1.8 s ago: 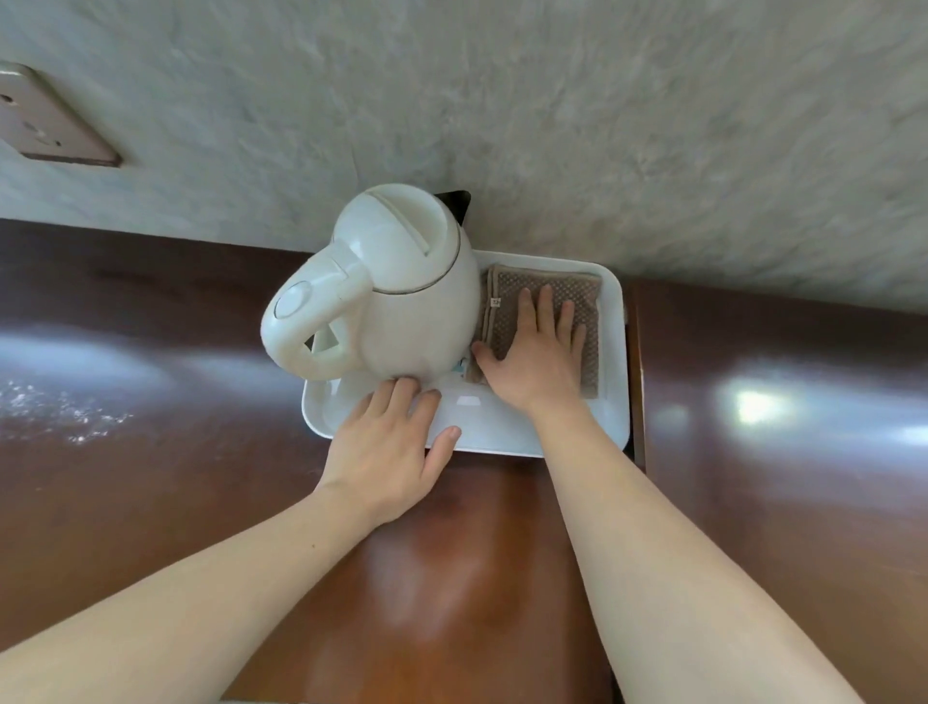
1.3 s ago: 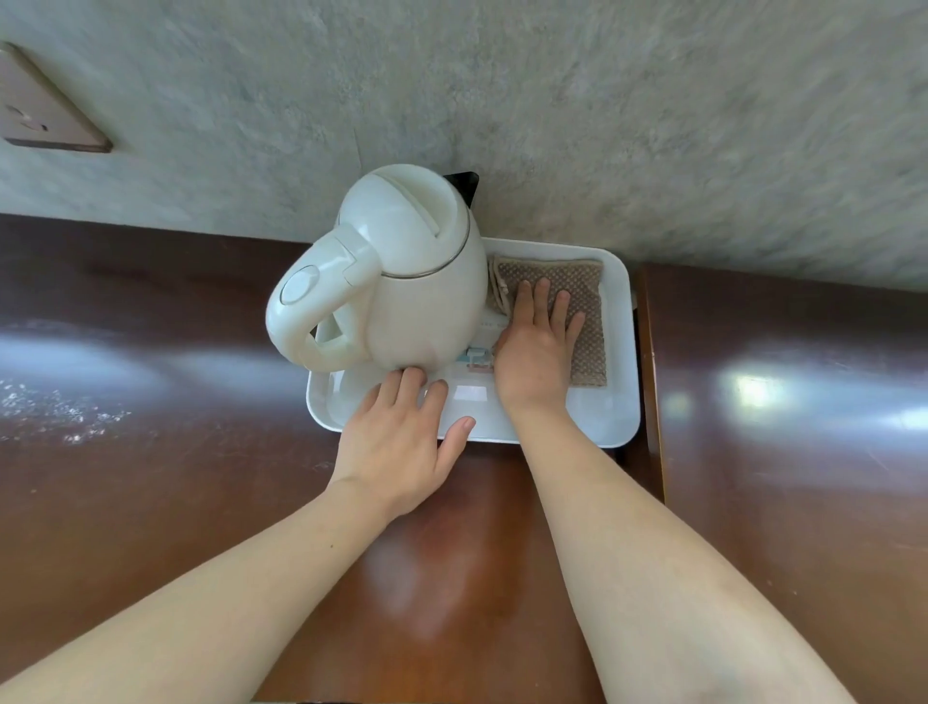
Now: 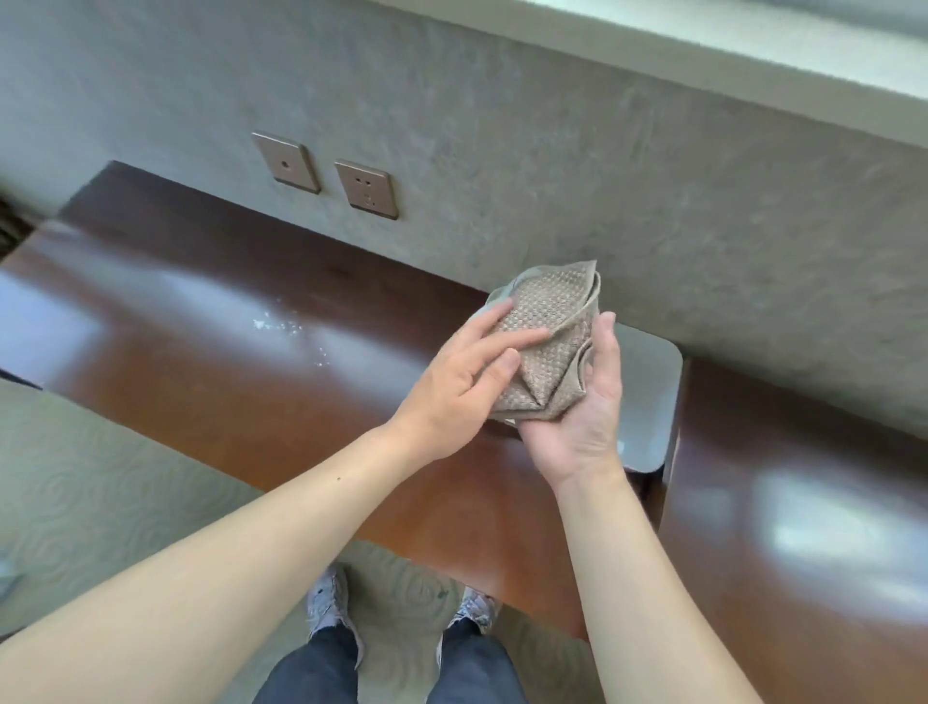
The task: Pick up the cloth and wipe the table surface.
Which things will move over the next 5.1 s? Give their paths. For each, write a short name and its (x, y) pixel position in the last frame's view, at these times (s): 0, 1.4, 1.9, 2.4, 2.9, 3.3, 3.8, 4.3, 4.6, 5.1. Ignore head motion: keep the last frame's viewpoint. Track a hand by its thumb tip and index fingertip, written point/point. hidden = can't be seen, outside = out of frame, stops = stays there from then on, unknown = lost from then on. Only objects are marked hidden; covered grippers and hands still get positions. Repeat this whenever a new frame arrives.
folded brown woven cloth: (542, 340) (368, 321) (345, 331) (302, 326) (269, 298) (255, 272) (254, 298) (286, 349) (269, 383) (237, 357)
left hand: (513, 355)/(543, 329) (205, 335)/(199, 300) (203, 334)/(203, 303) (201, 333)/(202, 302) (199, 332)/(202, 301) stops
right hand: (586, 313)/(534, 299) (390, 307)/(383, 296) (337, 319)/(366, 319) (289, 314)/(324, 307) (262, 284)/(283, 283) (256, 249)/(266, 260) (247, 290)/(264, 285) (275, 343)/(313, 332) (244, 375)/(299, 380) (212, 356)/(258, 327)

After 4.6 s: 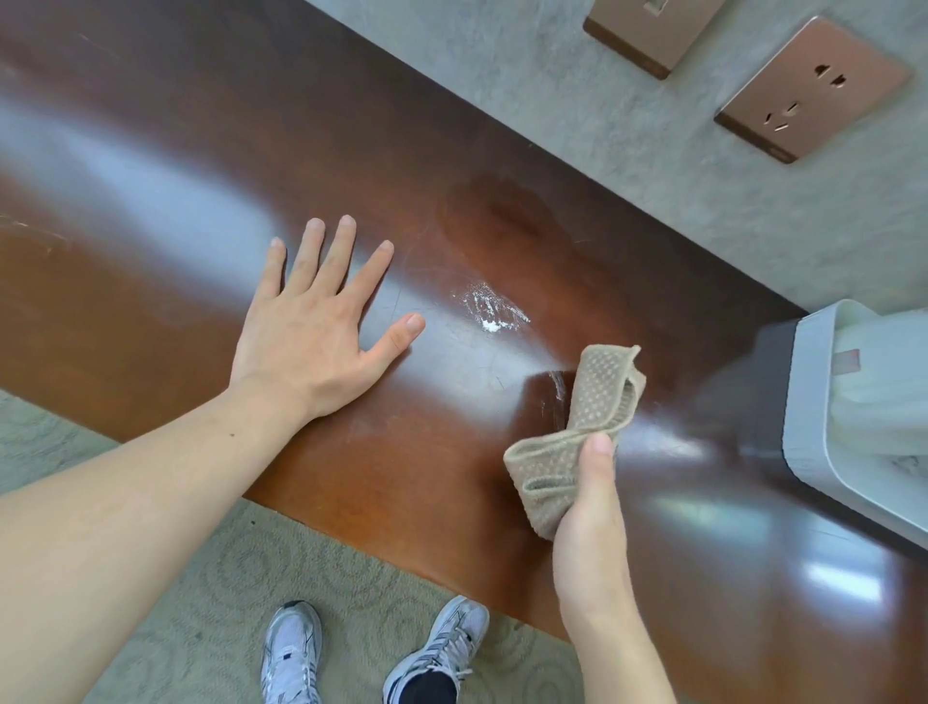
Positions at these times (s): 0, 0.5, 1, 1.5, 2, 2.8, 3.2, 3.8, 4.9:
folded brown woven cloth: (577, 438) (522, 383) (539, 238) (489, 247) (522, 412) (491, 182) (468, 309) (463, 235) (446, 305)
left hand: (416, 311)/(384, 239) (412, 309)/(383, 239) (413, 307)/(385, 237) (411, 307)/(383, 239) (403, 296)/(384, 239) (404, 296)/(369, 226) (404, 295)/(367, 228) (400, 297)/(359, 226) (402, 301)/(340, 228)
right hand: (593, 440)/(567, 418) (469, 375)/(519, 319) (498, 220)/(535, 185) (461, 235)/(461, 201) (492, 417)/(485, 355) (464, 166)/(465, 136) (436, 324)/(423, 282) (430, 224)/(437, 186) (401, 312)/(400, 278)

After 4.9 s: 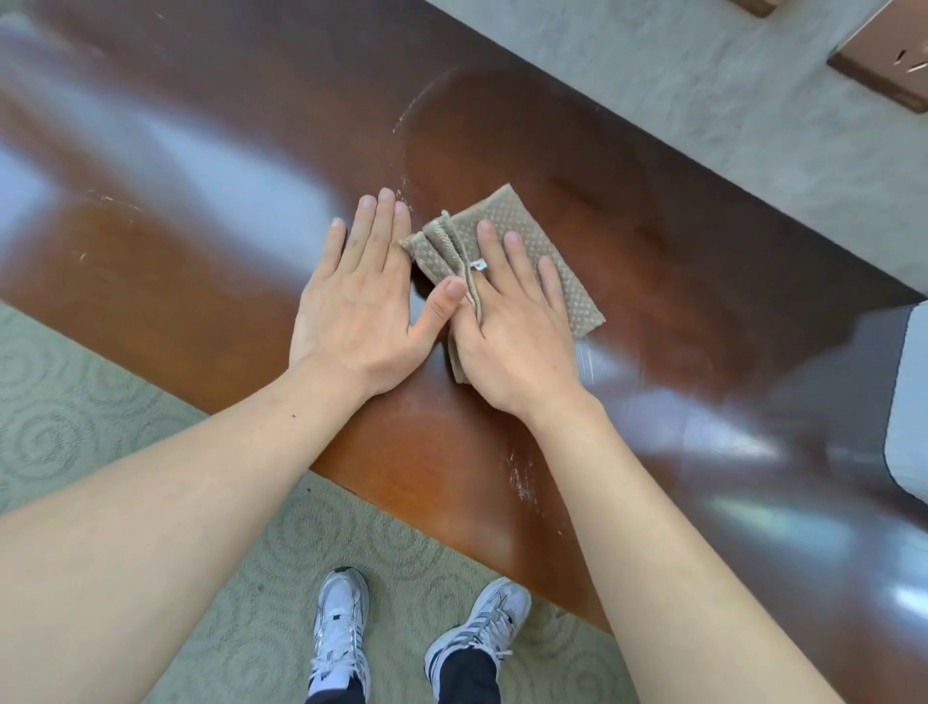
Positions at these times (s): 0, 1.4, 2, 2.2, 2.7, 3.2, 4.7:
folded brown woven cloth: (503, 280) (460, 215) (378, 104) (421, 141) (603, 304) (652, 523) (739, 292)
left hand: (459, 274)/(396, 199) (469, 298)/(326, 218) (473, 302)/(326, 221) (473, 299)/(326, 219) (458, 294)/(342, 219) (486, 386)/(404, 277) (478, 361)/(408, 265)
right hand: (456, 286)/(456, 252) (420, 249)/(399, 191) (342, 127)/(324, 80) (386, 165)/(368, 117) (568, 310)/(567, 254) (618, 506)/(632, 454) (702, 270)/(733, 250)

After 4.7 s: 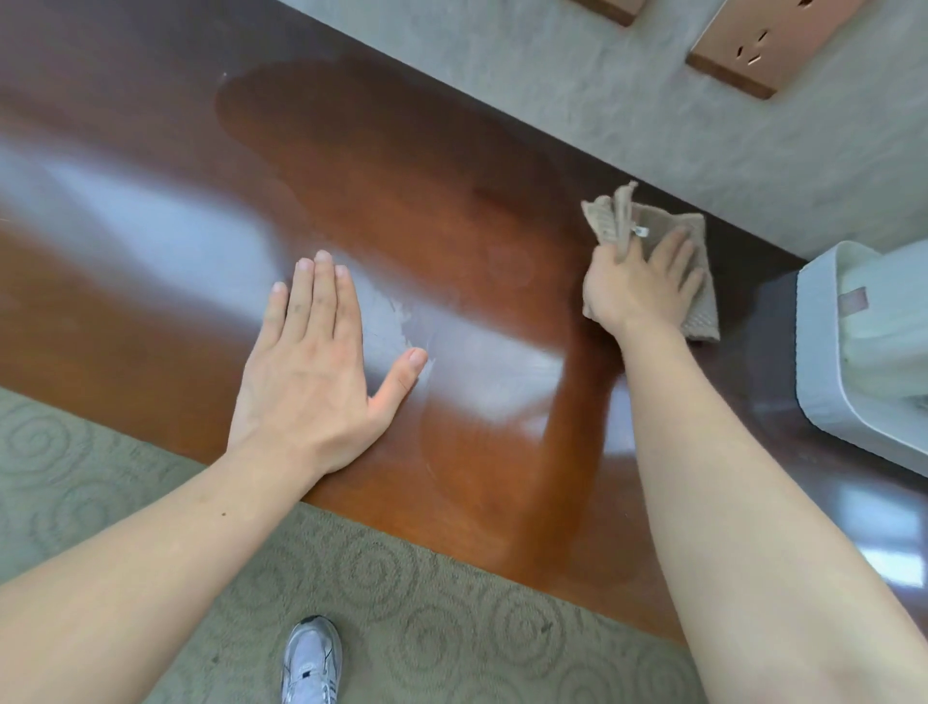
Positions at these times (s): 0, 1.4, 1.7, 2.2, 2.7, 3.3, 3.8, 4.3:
folded brown woven cloth: (652, 269) (469, 223) (470, 369) (599, 228) (622, 365) (494, 195) (458, 344) (500, 189)
left hand: (413, 345)/(335, 263) (387, 324)/(335, 263) (408, 333)/(336, 262) (403, 335)/(335, 262) (410, 335)/(336, 264) (412, 332)/(337, 265) (415, 338)/(346, 270) (406, 337)/(340, 267)
right hand: (617, 251)/(642, 233) (425, 237)/(430, 179) (403, 399)/(417, 327) (563, 222)/(584, 194) (573, 368)/(606, 315) (449, 200)/(466, 164) (397, 366)/(405, 301) (461, 192)/(474, 153)

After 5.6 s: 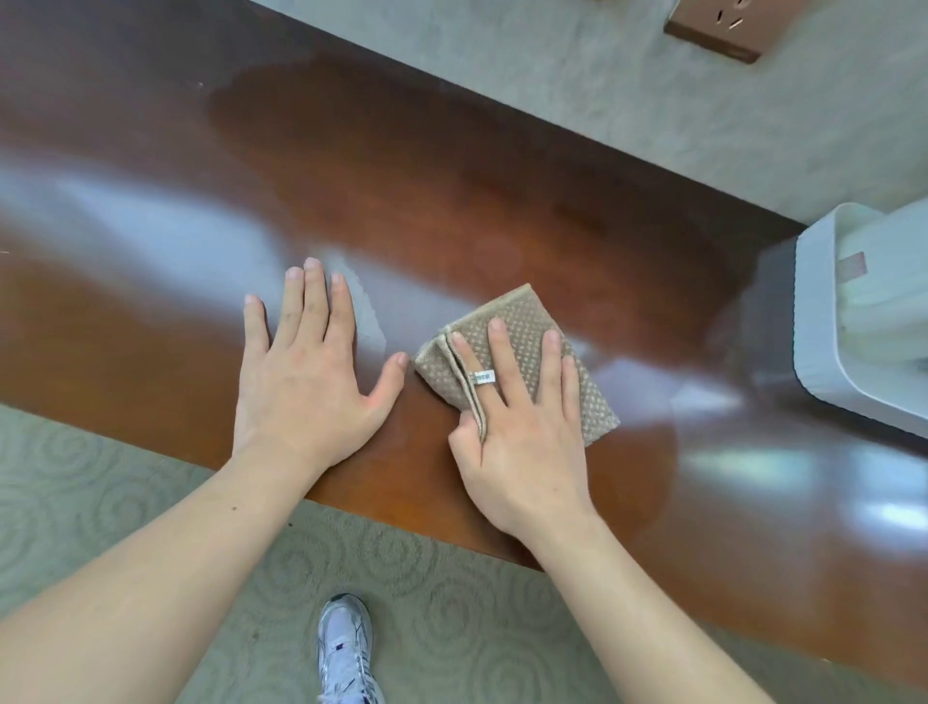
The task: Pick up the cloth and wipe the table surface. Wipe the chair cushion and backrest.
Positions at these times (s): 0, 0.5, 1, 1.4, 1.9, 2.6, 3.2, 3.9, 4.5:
folded brown woven cloth: (518, 375) (627, 250) (470, 299) (445, 221) (483, 358) (380, 443) hidden hidden outside
left hand: (398, 350)/(327, 276) (396, 351)/(328, 276) (398, 347)/(331, 277) (371, 335)/(329, 274) (359, 335)/(329, 286) (266, 471)/(239, 487) unknown
right hand: (465, 420)/(462, 339) (578, 249)/(604, 212) (419, 328)/(415, 260) (400, 253)/(395, 187) (466, 352)/(436, 330) (402, 367)/(299, 394) unknown

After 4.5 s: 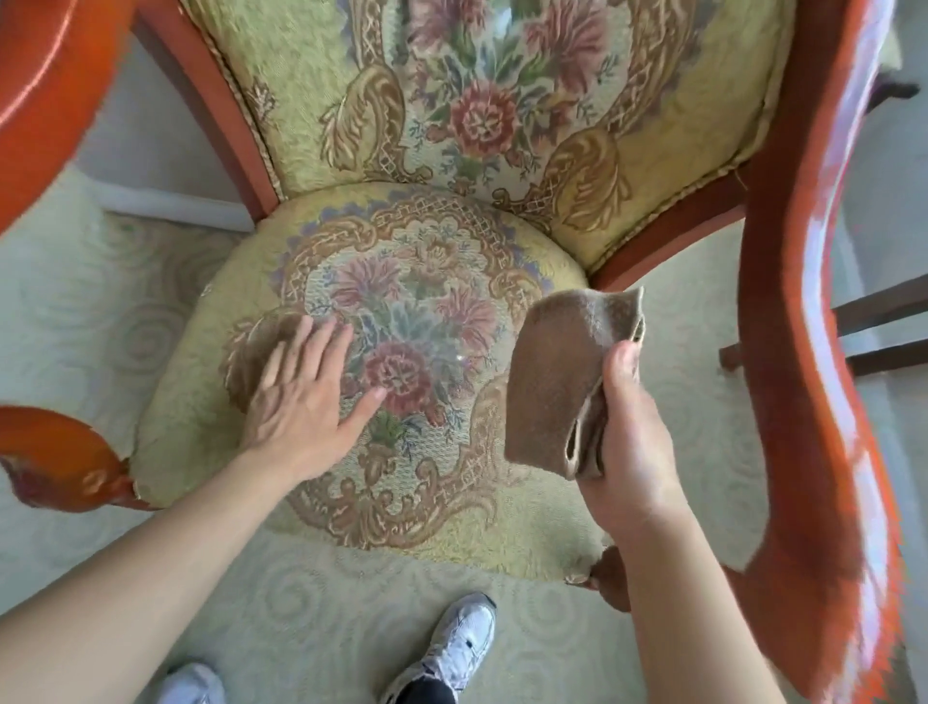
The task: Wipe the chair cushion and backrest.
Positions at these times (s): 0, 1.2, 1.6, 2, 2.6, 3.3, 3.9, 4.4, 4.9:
folded brown woven cloth: (571, 382) (441, 352) (407, 378) (487, 358) (382, 358) (470, 328) (382, 367) (447, 297) (376, 380)
left hand: (380, 382)/(343, 320) (326, 385)/(317, 296) (336, 347)/(333, 273) (346, 334)/(339, 261) (334, 333)/(339, 264) (338, 334)/(333, 260) (332, 337)/(333, 265) stops
right hand: (618, 341)/(550, 389) (391, 331)/(433, 312) (430, 354)/(408, 358) (489, 324)/(477, 340) (379, 337)/(373, 365) (425, 313)/(452, 304) (407, 351)/(368, 351) (448, 278)/(454, 323) (393, 359)/(366, 391)

